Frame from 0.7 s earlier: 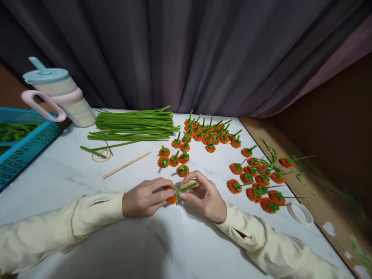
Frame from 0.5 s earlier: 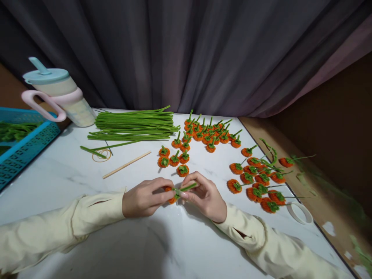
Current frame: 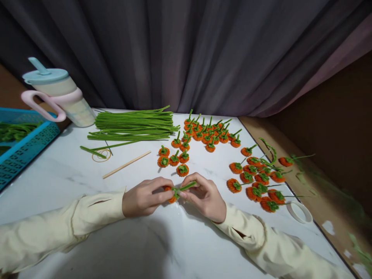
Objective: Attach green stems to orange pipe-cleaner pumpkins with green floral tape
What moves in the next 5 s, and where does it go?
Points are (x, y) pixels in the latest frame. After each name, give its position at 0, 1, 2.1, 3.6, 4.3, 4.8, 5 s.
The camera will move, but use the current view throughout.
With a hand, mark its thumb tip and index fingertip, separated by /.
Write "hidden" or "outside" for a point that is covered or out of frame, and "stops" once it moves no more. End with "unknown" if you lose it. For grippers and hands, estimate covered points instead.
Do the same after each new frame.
green floral tape: hidden hidden (199, 213) (230, 204) (197, 211) (203, 212) (203, 212)
left hand: (163, 194)/(176, 195) (166, 197)/(176, 195) (177, 201)/(173, 196) (178, 195)/(171, 200) (176, 193)/(175, 194) (177, 194)/(175, 193) (179, 192)/(173, 196)
right hand: (180, 192)/(183, 188) (180, 194)/(178, 195) (180, 200)/(179, 194) (185, 203)/(178, 198) (181, 196)/(180, 192) (184, 195)/(180, 193) (184, 193)/(180, 193)

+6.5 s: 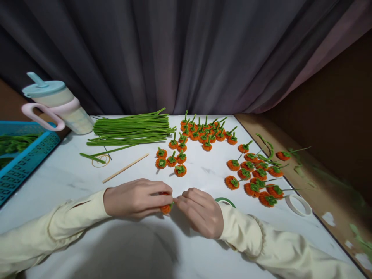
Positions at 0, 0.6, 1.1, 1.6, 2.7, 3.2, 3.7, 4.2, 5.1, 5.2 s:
orange pipe-cleaner pumpkin with green stem: (166, 207) (166, 205) (166, 203) (166, 200) (166, 203) (167, 201) (169, 191) stops
green floral tape: (225, 201) (224, 201) (225, 201) (225, 199) (199, 216) (199, 216) (225, 202) (225, 200) hidden hidden
left hand: (165, 207)/(172, 205) (168, 217)/(167, 211) (169, 210)/(167, 206) (172, 196)/(167, 205) (168, 208)/(170, 209) (165, 206)/(172, 215) (168, 174)/(167, 193) (173, 196)/(170, 185) (169, 192)/(175, 183) (169, 192)/(176, 183)
right hand: (184, 209)/(174, 203) (177, 213)/(174, 209) (178, 210)/(174, 205) (180, 208)/(174, 205) (177, 200)/(175, 202) (179, 198)/(177, 203) (181, 198)/(175, 201) (180, 192)/(178, 189) (177, 187)/(177, 191) (177, 187)/(177, 191)

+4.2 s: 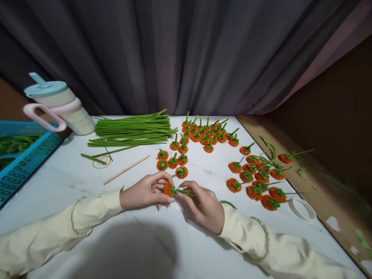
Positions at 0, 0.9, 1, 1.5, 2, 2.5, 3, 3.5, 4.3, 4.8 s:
orange pipe-cleaner pumpkin with green stem: (170, 190) (172, 191) (172, 192) (173, 195) (171, 187) (173, 192) (174, 195) stops
left hand: (174, 199)/(172, 187) (171, 194)/(177, 186) (171, 194)/(178, 186) (171, 199)/(180, 191) (170, 191)/(177, 181) (172, 196)/(180, 188) (173, 198)/(182, 189) (173, 201)/(181, 191) stops
right hand: (182, 195)/(179, 192) (179, 189)/(178, 193) (179, 189)/(178, 194) (179, 189)/(180, 188) (180, 190)/(178, 192) (179, 188)/(175, 182) (178, 190)/(182, 189) (179, 194)/(179, 193) (179, 190)/(179, 194) (179, 191)/(179, 196)

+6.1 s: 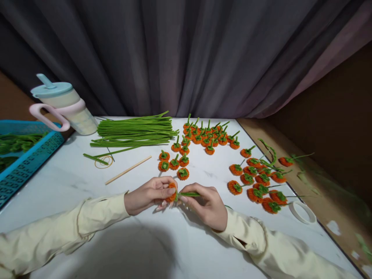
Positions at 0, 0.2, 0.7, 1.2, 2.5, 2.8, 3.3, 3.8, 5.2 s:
orange pipe-cleaner pumpkin with green stem: (173, 193) (173, 192) (172, 191) (172, 189) (173, 196) (173, 197) (171, 199) (171, 196) (167, 210)
green floral tape: hidden (198, 214) (198, 213) (198, 213) (226, 206) stops
left hand: (177, 190)/(175, 192) (179, 190)/(175, 192) (178, 187)/(174, 192) (179, 186)/(175, 190) (179, 193)/(176, 196) (179, 194)/(176, 198) (180, 193)/(174, 200) (180, 189)/(173, 197) (169, 220)/(170, 210)
right hand: (181, 197)/(180, 198) (180, 197)/(180, 197) (185, 199)/(182, 193) (179, 192)/(181, 190) (178, 200)/(179, 202) (184, 203)/(178, 204) (183, 209)/(177, 202) (185, 209)/(177, 199) (178, 214)/(174, 217)

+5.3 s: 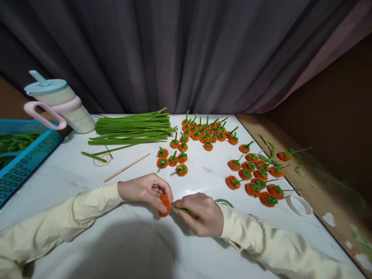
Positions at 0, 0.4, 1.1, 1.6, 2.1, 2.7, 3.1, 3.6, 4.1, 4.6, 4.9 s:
orange pipe-cleaner pumpkin with green stem: (165, 205) (164, 200) (167, 190) (167, 194) (164, 195) (161, 207) (164, 206) (157, 206) (156, 213) (162, 199) (160, 204)
green floral tape: (224, 201) (223, 202) (194, 210) (196, 209) (197, 213) (222, 201) (197, 215) (197, 221) (221, 203) (200, 217) (200, 220)
left hand: (166, 214)/(169, 205) (168, 199)/(167, 202) (171, 187)/(171, 191) (175, 194)/(173, 197) (171, 201)/(169, 208) (168, 199)/(168, 213) (174, 210)/(169, 206) (167, 213)/(163, 219) (171, 210)/(165, 219) (160, 219)/(168, 208) (164, 207)/(165, 211)
right hand: (178, 210)/(171, 211) (182, 207)/(172, 201) (178, 195)/(179, 200) (180, 191)/(176, 197) (174, 201)/(174, 204) (178, 208)/(171, 209) (175, 203)/(173, 208) (174, 214)/(171, 215) (176, 212)/(169, 216) (178, 201)/(175, 207) (176, 208)/(175, 209)

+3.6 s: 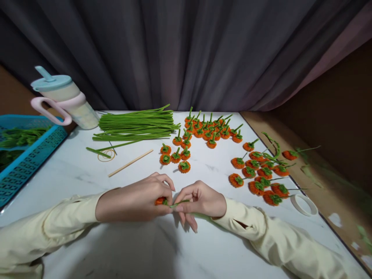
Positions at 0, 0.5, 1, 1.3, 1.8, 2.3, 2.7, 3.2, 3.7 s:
orange pipe-cleaner pumpkin with green stem: (161, 201) (160, 208) (166, 195) (164, 199) (165, 190) (167, 193) (165, 195) (163, 197) hidden
green floral tape: (201, 216) (225, 200) (204, 213) (203, 215) (225, 197) (203, 211) (201, 214) (205, 223) (211, 226)
left hand: (171, 208)/(166, 214) (174, 206)/(169, 213) (164, 213)/(172, 203) (168, 202)/(169, 206) (173, 182)/(170, 195) (174, 199)/(178, 191) (176, 202)/(168, 203) (168, 209)/(165, 211) (171, 202)/(164, 207)
right hand: (178, 209)/(174, 211) (179, 207)/(172, 211) (181, 197)/(179, 202) (179, 203)/(178, 205) (185, 201)/(175, 192) (179, 192)/(181, 198) (181, 204)/(177, 205) (175, 210)/(176, 211) (176, 203)/(173, 209)

